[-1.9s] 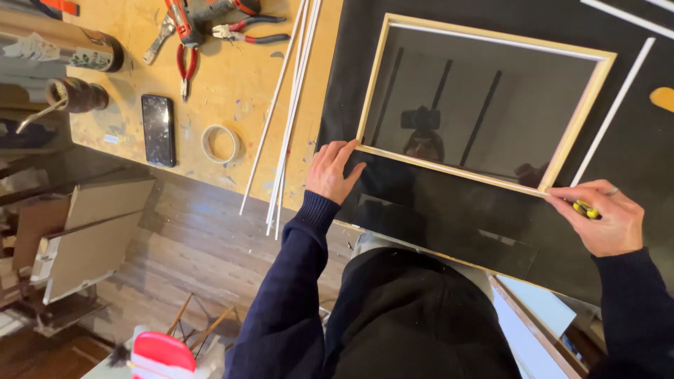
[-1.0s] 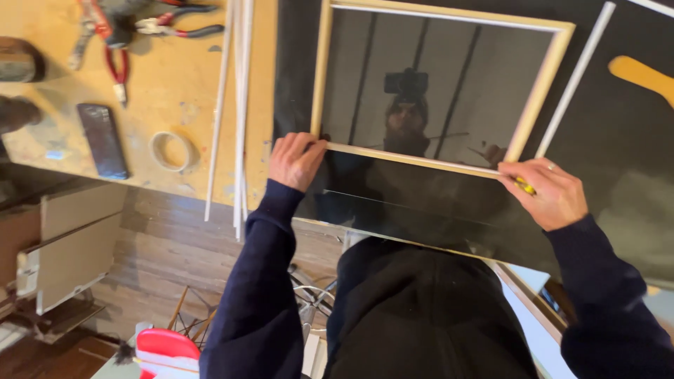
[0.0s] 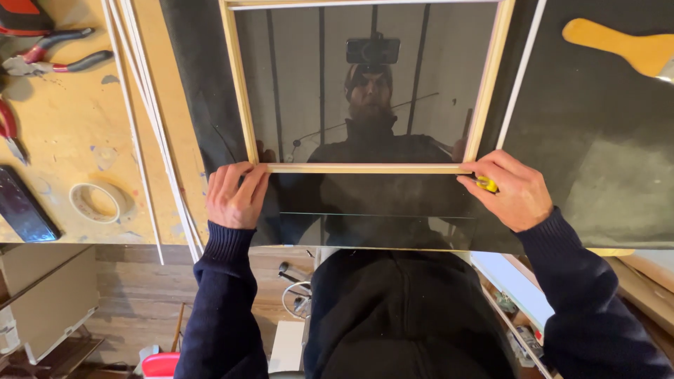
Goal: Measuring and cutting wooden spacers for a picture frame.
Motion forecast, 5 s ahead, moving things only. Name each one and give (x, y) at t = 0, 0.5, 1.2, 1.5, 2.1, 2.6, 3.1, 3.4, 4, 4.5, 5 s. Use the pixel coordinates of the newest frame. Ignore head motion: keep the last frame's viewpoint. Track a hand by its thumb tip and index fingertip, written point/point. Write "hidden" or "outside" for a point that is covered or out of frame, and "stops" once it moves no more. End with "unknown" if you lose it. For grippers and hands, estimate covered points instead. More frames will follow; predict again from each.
wooden picture frame with glass: (364, 82) (364, 82) (364, 82) (364, 82) (364, 82) (363, 108) (351, 102) (348, 99) (357, 87) stops
yellow and black utility knife: (485, 183) (502, 182) (509, 180) (505, 179) (502, 139) (418, 16) (454, 68) (444, 112) (552, 136) (544, 137) (562, 167)
short white spacer strip: (521, 72) (521, 72) (521, 72) (521, 72) (521, 72) (521, 72) (521, 72) (521, 72) (521, 72) (521, 72) (540, 80)
left hand: (266, 173)/(263, 165) (263, 173)/(258, 166) (265, 181)/(259, 174) (280, 185)/(278, 173) (377, 216)/(371, 196) (413, 190)/(382, 164) (341, 175)/(299, 152) (310, 149)/(275, 119) (394, 127)/(386, 98) (451, 28)/(431, 5) (452, 28)/(429, 5)
right hand: (463, 180)/(468, 169) (466, 179)/(471, 170) (469, 185)/(477, 176) (466, 185)/(472, 174) (469, 153)/(468, 135) (392, 41)/(394, 14) (427, 94)/(447, 69) (420, 129)/(436, 125) (543, 133)/(566, 136) (537, 136)/(568, 126) (498, 115)/(510, 108)

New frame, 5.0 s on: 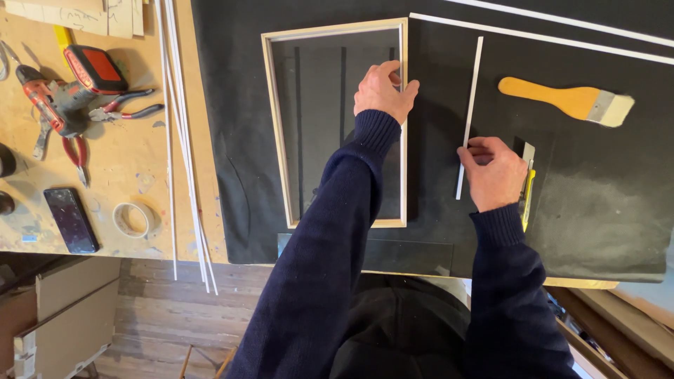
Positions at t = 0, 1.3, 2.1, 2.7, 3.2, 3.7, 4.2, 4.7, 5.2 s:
short white spacer strip: (470, 118) (284, 330) outside (414, 232) (316, 240) (308, 240) (311, 236) stops
left hand: (416, 84)/(398, 68) (311, 281)/(321, 266) (322, 338)/(325, 321) (279, 271)/(260, 257) (296, 242)/(275, 223) (288, 240)/(278, 234) (285, 243)/(285, 230) (283, 242)/(281, 233) (279, 239)/(280, 226)
right hand: (460, 150)/(471, 145) (390, 316)/(388, 296) (422, 346)/(416, 330) (506, 244)/(503, 239) (454, 236)/(447, 228) (440, 234)/(434, 226) (427, 238)/(421, 228) (415, 232)/(412, 222) (410, 229)/(407, 219)

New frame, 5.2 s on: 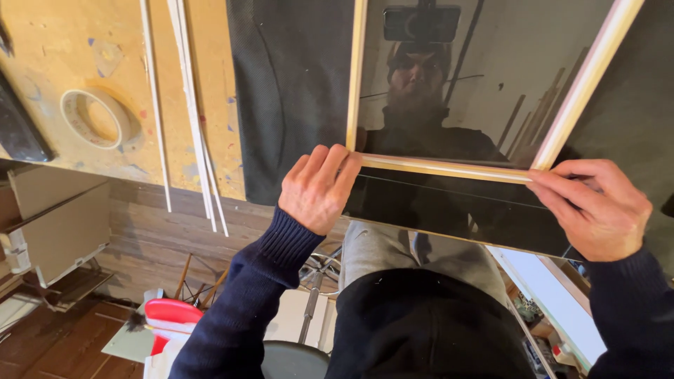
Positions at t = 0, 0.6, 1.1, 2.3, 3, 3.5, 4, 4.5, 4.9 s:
yellow and black utility knife: outside outside outside outside outside (526, 274) (517, 256) stops
short white spacer strip: (453, 169) (467, 165) (476, 163) (471, 161) (463, 158) stops
left hand: (348, 173)/(354, 154) (384, 166)/(378, 159) (459, 177)/(470, 160) (512, 174)/(525, 169) (508, 173)/(518, 169) (512, 174)/(527, 166) (511, 177)/(533, 164) stops
right hand: (536, 181)/(541, 166) (535, 182)/(540, 168) (532, 172)/(538, 163) outside outside (511, 238)/(538, 235) (498, 223)/(523, 216) stops

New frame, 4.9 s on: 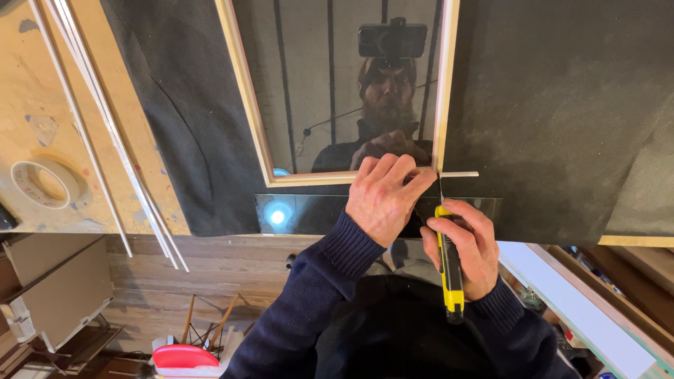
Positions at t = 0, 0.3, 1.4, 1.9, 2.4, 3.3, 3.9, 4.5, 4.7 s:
yellow and black utility knife: (450, 259) (449, 260) (488, 279) (525, 284) (534, 311) (468, 281) (448, 264) (443, 261) (443, 261)
short white spacer strip: (374, 176) (375, 175) (373, 181) (378, 194) (376, 209) (390, 207) stops
left hand: (419, 188)/(432, 174) (420, 187)/(432, 173) (418, 188)/(427, 179) (413, 214)/(423, 198) (411, 225)/(423, 206) (411, 234)/(430, 217) (411, 236)/(436, 214) stops
right hand: (423, 230)/(436, 218) (422, 230)/(436, 218) (462, 238)/(487, 239) (511, 254)/(532, 241) (477, 330)/(531, 289) (450, 289)/(476, 271) (435, 276)/(453, 253) stops

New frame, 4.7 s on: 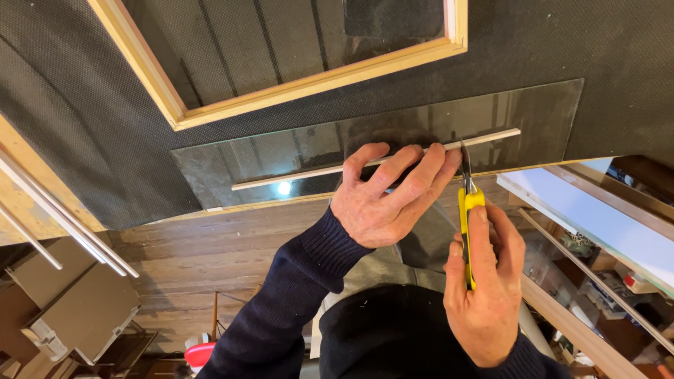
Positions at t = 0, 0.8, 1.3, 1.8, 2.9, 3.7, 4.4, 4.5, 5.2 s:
yellow and black utility knife: (470, 219) (475, 221) (471, 226) (464, 219) (462, 216) (458, 214) stops
short white spacer strip: (377, 159) (378, 159) (374, 168) (379, 177) (377, 179) (376, 178) (379, 189) stops
left hand: (420, 187)/(451, 150) (419, 188)/(450, 151) (432, 169)/(446, 151) (421, 198)/(446, 160) (420, 199)/(446, 162) (419, 198)/(445, 163) (424, 213)/(447, 180) (423, 215)/(447, 183) (425, 211)/(451, 178)
right hand: (457, 243)/(476, 207) (456, 238)/(481, 207) (449, 243)/(487, 214) (447, 239)/(482, 211) (446, 237)/(479, 207) (443, 235)/(474, 205) (444, 236)/(471, 198) (444, 237)/(471, 198) (443, 244)/(474, 204)

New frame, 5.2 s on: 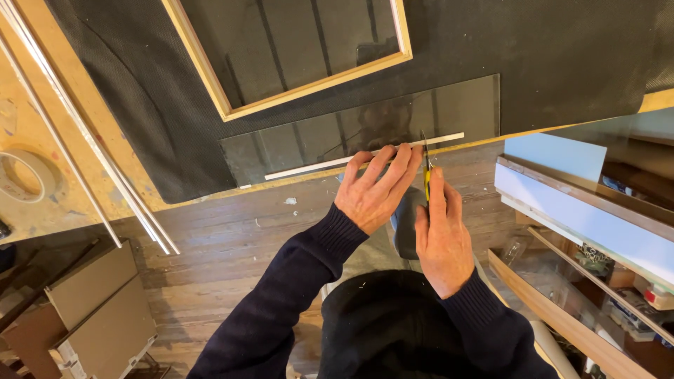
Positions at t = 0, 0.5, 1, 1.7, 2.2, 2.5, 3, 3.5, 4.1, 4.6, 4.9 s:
yellow and black utility knife: (428, 179) (426, 182) (427, 180) (425, 184) (432, 201) (459, 165) (485, 174) (303, 245) outside outside outside
short white spacer strip: (364, 157) (363, 157) (363, 157) (357, 157) (341, 161) (341, 171) (319, 219) outside outside outside outside
left hand: (399, 175)/(414, 143) (398, 175)/(414, 142) (398, 175)/(414, 142) (398, 177)/(414, 144) (397, 178)/(411, 145) (396, 175)/(408, 151) (366, 228)/(370, 213) outside outside/(142, 364) outside outside
right hand: (419, 210)/(438, 170) (419, 214)/(438, 174) (423, 213)/(437, 174) (420, 212)/(436, 173) (427, 228)/(451, 190) (444, 170)/(465, 147) (459, 189)/(477, 168) (308, 259)/(306, 242) outside outside outside

